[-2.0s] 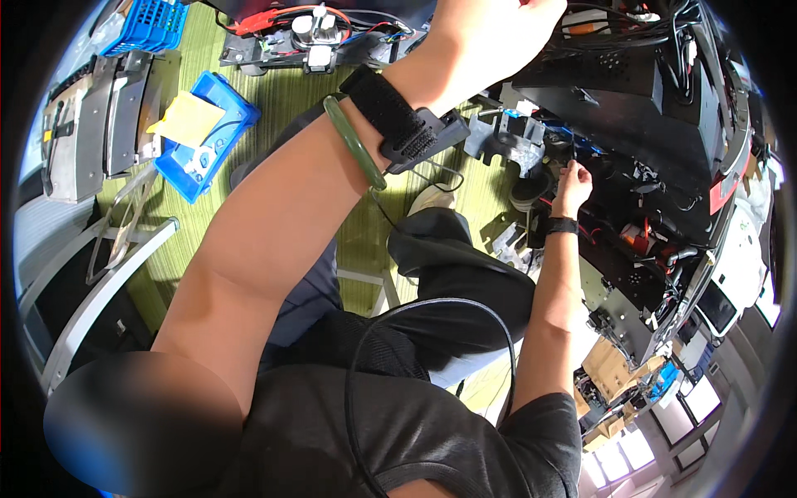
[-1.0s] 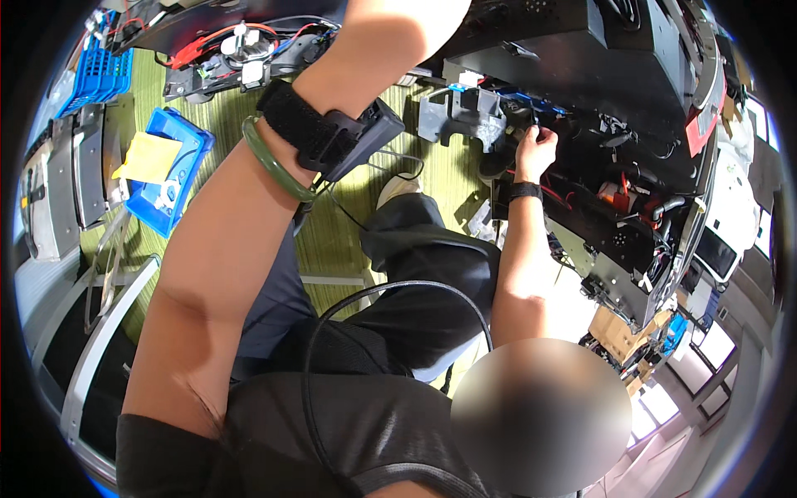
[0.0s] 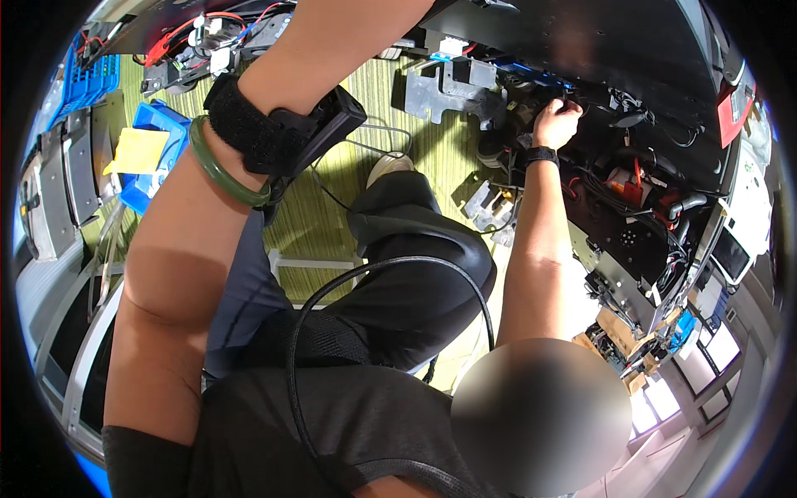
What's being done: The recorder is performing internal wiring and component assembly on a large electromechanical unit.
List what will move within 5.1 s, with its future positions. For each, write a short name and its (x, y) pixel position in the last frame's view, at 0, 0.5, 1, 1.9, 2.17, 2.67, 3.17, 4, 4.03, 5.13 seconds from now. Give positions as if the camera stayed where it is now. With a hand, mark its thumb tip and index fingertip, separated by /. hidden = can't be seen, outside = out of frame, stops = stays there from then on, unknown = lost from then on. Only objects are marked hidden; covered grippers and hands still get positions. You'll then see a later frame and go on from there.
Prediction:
black pen-shaped tool: (564, 100) (565, 99) (546, 93) (534, 86) (528, 84) (504, 99) (488, 80) (486, 79) (486, 78) (478, 77)
right hand: (560, 99)/(567, 103) (563, 98)/(568, 105) (540, 93)/(549, 98) (528, 84)/(535, 90) (524, 84)/(534, 88) (504, 102)/(511, 107) (482, 79)/(492, 83) (480, 82)/(495, 84) (479, 82)/(494, 84) (473, 83)/(485, 86)

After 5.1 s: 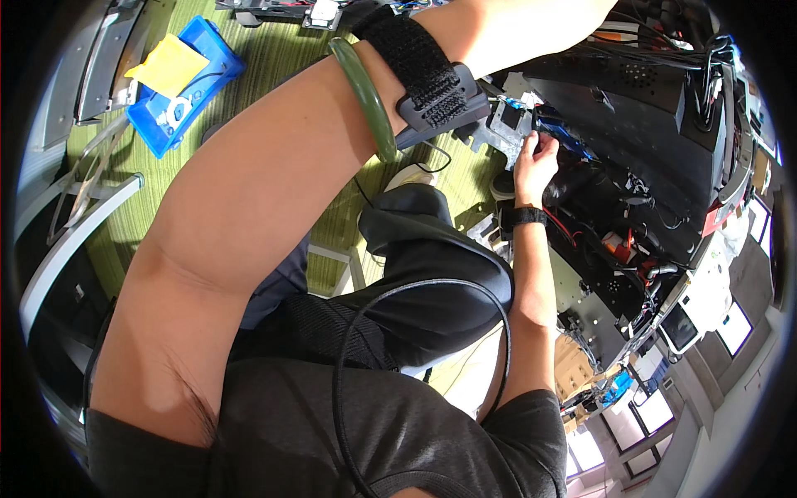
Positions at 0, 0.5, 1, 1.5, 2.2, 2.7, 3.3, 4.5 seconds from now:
black pen-shaped tool: (537, 129) (528, 132) (519, 118) (521, 115) (552, 172) (543, 156) (532, 148) (524, 151)
left hand: outside outside (585, 10)/(579, 14) (587, 114)/(580, 116) (587, 248)/(578, 236) (593, 247)/(583, 238) (594, 260)/(581, 252) (580, 272)/(578, 263)
right hand: (532, 133)/(538, 138) (525, 126)/(529, 134) (516, 118)/(521, 126) (519, 114)/(524, 121) (552, 187)/(551, 183) (542, 160)/(545, 159) (531, 149)/(537, 154) (521, 146)/(525, 153)

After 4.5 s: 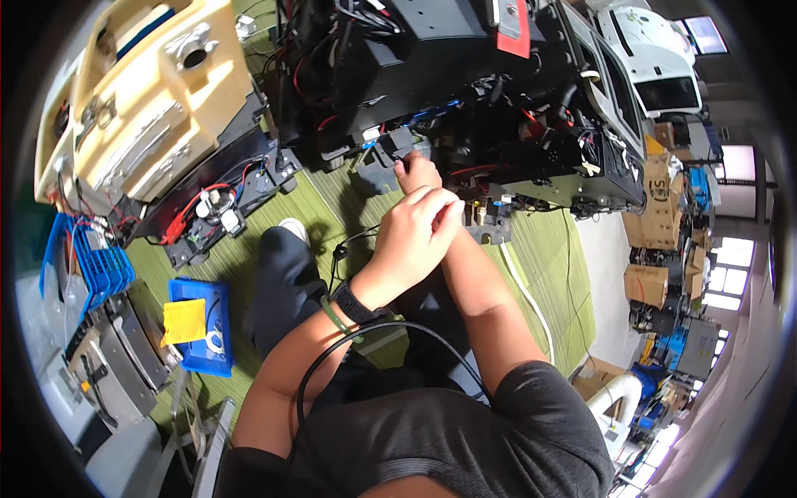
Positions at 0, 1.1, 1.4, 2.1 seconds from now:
black pen-shaped tool: (403, 163) (434, 151) (449, 138) (445, 119)
left hand: (457, 207)/(453, 204) (454, 200)/(452, 201) (446, 192)/(444, 193) (431, 186)/(428, 188)
right hand: (398, 164)/(407, 163) (430, 153)/(436, 153) (446, 139)/(449, 143) (444, 121)/(450, 122)

